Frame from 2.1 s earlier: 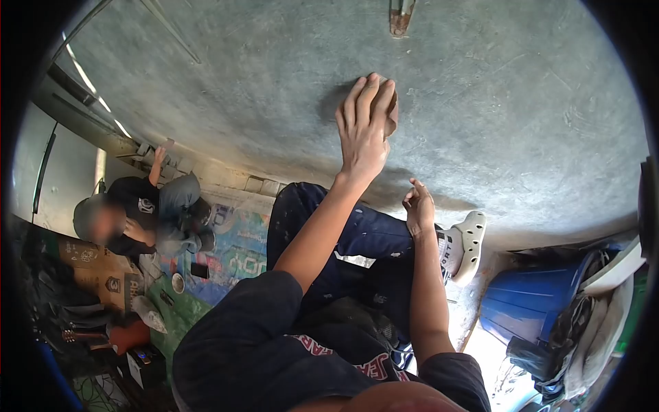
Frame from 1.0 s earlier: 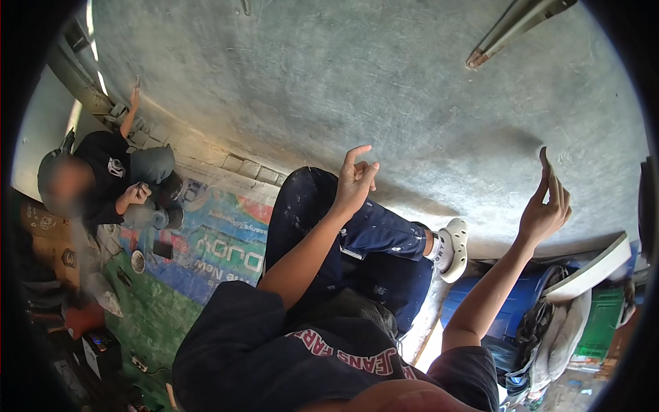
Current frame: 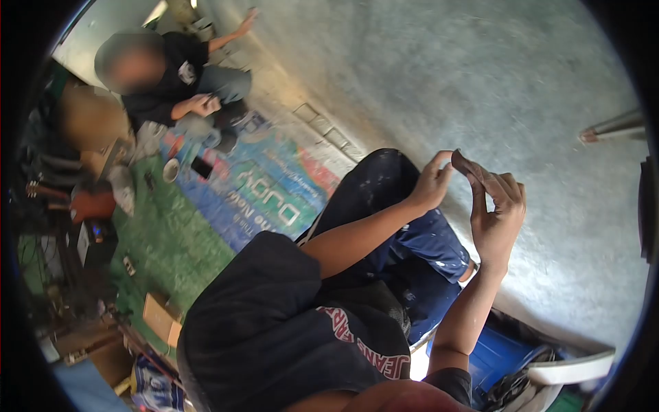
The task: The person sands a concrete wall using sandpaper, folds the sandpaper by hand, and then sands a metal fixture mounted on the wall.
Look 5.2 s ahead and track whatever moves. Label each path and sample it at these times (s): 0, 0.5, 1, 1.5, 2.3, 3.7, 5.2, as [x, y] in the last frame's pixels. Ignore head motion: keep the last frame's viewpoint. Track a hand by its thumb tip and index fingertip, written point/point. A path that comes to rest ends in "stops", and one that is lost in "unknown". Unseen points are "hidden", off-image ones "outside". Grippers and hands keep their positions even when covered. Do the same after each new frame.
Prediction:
reddish-brown sandpaper piece: [468, 169] [389, 134] [368, 141] [370, 149] [374, 159] [589, 198] [585, 198]
left hand: [454, 166]/[456, 158] [468, 180]/[469, 171] [459, 188]/[453, 186] [445, 190]/[437, 195] [450, 200]/[459, 180] [469, 190]/[480, 167] [474, 201]/[486, 173]
right hand: [476, 179]/[476, 164] [398, 146]/[398, 132] [379, 154]/[375, 142] unknown

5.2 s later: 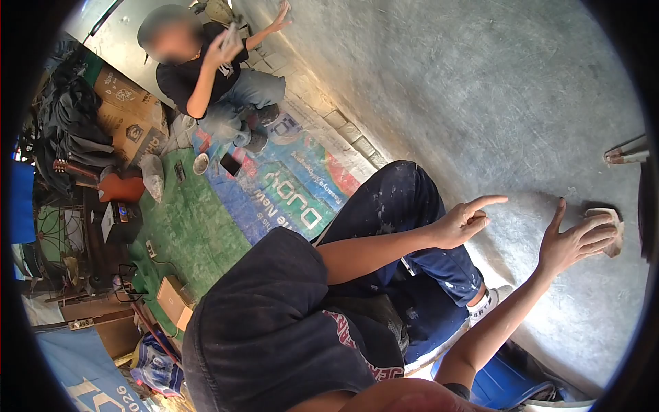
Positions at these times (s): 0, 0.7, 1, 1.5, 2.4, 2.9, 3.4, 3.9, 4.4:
reddish-brown sandpaper piece: [605, 230] [608, 227] [579, 197] [585, 193] [586, 201] [562, 214] [481, 228] [567, 137] [579, 112]
left hand: [487, 223]/[502, 194] [489, 220]/[501, 189] [488, 224]/[497, 183] [488, 231]/[499, 191] [487, 224]/[498, 196] [482, 217]/[492, 191] [483, 231]/[484, 221] [572, 172]/[587, 157] [591, 153]/[596, 144]
right hand: [562, 197]/[608, 213] [561, 193]/[610, 208] [533, 185]/[580, 182] [540, 177]/[585, 175] [554, 181]/[588, 182] [550, 230]/[560, 225] [496, 233]/[497, 225] [501, 237]/[498, 225] [501, 237]/[496, 225]

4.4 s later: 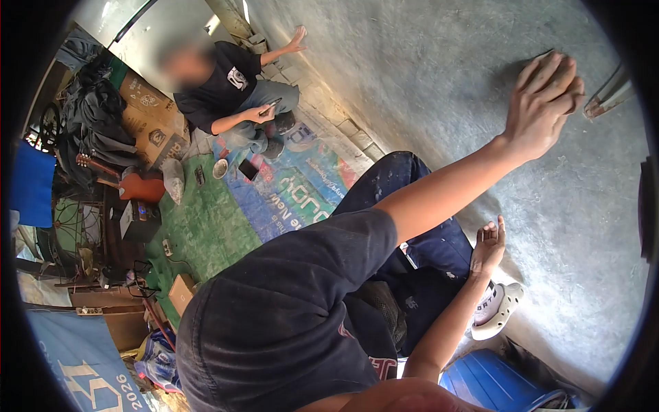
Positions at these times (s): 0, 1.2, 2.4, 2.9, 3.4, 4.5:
reddish-brown sandpaper piece: [550, 74] [547, 55] [563, 79] [555, 170] [566, 129] [567, 140]
left hand: [570, 112]/[574, 102] [574, 104]/[576, 94] [564, 107]/[577, 100] [550, 156]/[550, 158] [578, 142]/[574, 115] [582, 144]/[578, 139]

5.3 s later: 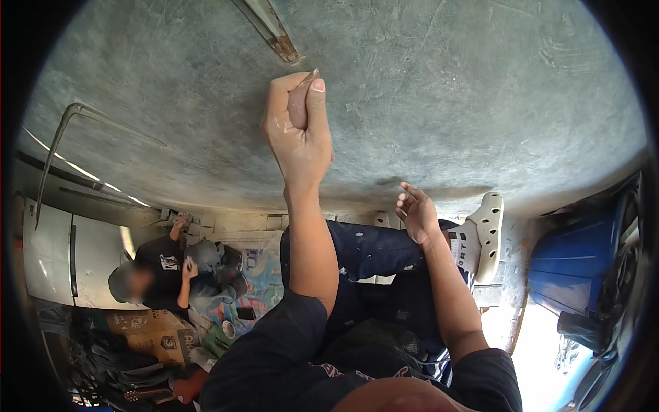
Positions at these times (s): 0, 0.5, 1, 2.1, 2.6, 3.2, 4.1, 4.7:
reddish-brown sandpaper piece: [301, 100] [301, 95] [303, 94] [246, 100] [380, 211] [372, 209] [352, 207] [392, 233]
left hand: [314, 79]/[314, 80] [316, 76]/[315, 86] [316, 76]/[315, 86] [266, 73]/[265, 81] [385, 200]/[381, 193] [362, 201]/[364, 197] [343, 205]/[357, 199] [375, 232]/[379, 223]
right hand: [411, 187]/[400, 184] [411, 188]/[401, 184] [410, 187]/[400, 185] [411, 188]/[400, 184] [396, 200]/[378, 198] [370, 203]/[376, 199] [356, 232]/[353, 224] [396, 216]/[399, 207]

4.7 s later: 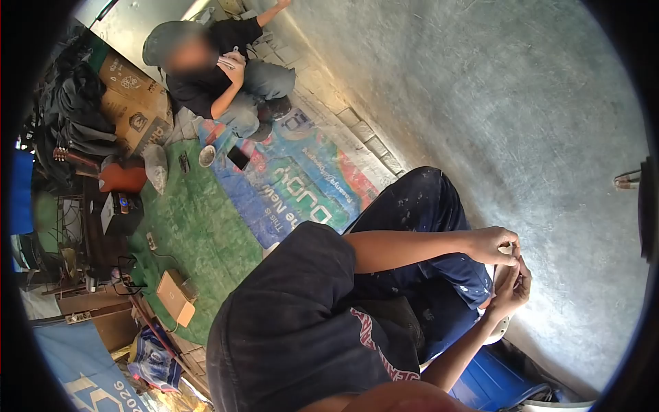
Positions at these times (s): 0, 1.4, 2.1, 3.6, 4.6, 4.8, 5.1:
right hand: [515, 263]/[517, 258] [509, 281]/[513, 279] [510, 279]/[507, 277] [512, 278]/[505, 273] [508, 278]/[508, 274] [505, 277]/[509, 273] [502, 277]/[502, 276]

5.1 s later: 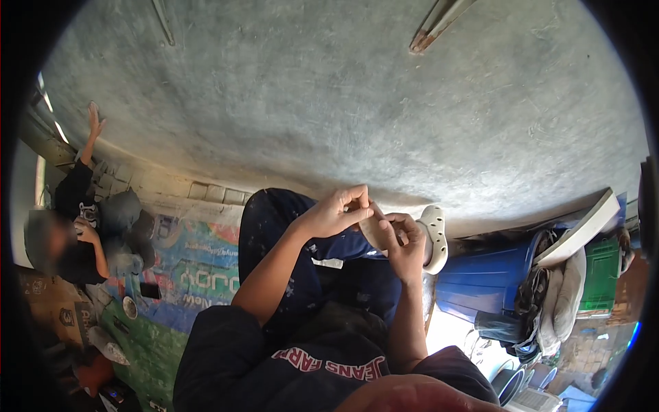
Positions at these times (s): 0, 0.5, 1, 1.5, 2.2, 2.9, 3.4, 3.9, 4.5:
reddish-brown sandpaper piece: [375, 228] [374, 235] [375, 232] [375, 220] [379, 208] [383, 222] [384, 223] [386, 223] [371, 207]
left hand: [371, 212]/[361, 212] [375, 214]/[364, 214] [375, 212]/[365, 210] [375, 209]/[369, 207] [383, 206]/[374, 198] [386, 216]/[375, 211] [386, 212]/[382, 204] [382, 226]/[384, 209] [371, 199]/[368, 202]
right hand: [384, 224]/[384, 221] [379, 227]/[383, 226] [379, 223]/[388, 225] [384, 218]/[384, 216] [385, 214]/[388, 210] [390, 222]/[392, 222] [395, 216]/[391, 223] [401, 215]/[396, 209] [561, 176]/[557, 165]

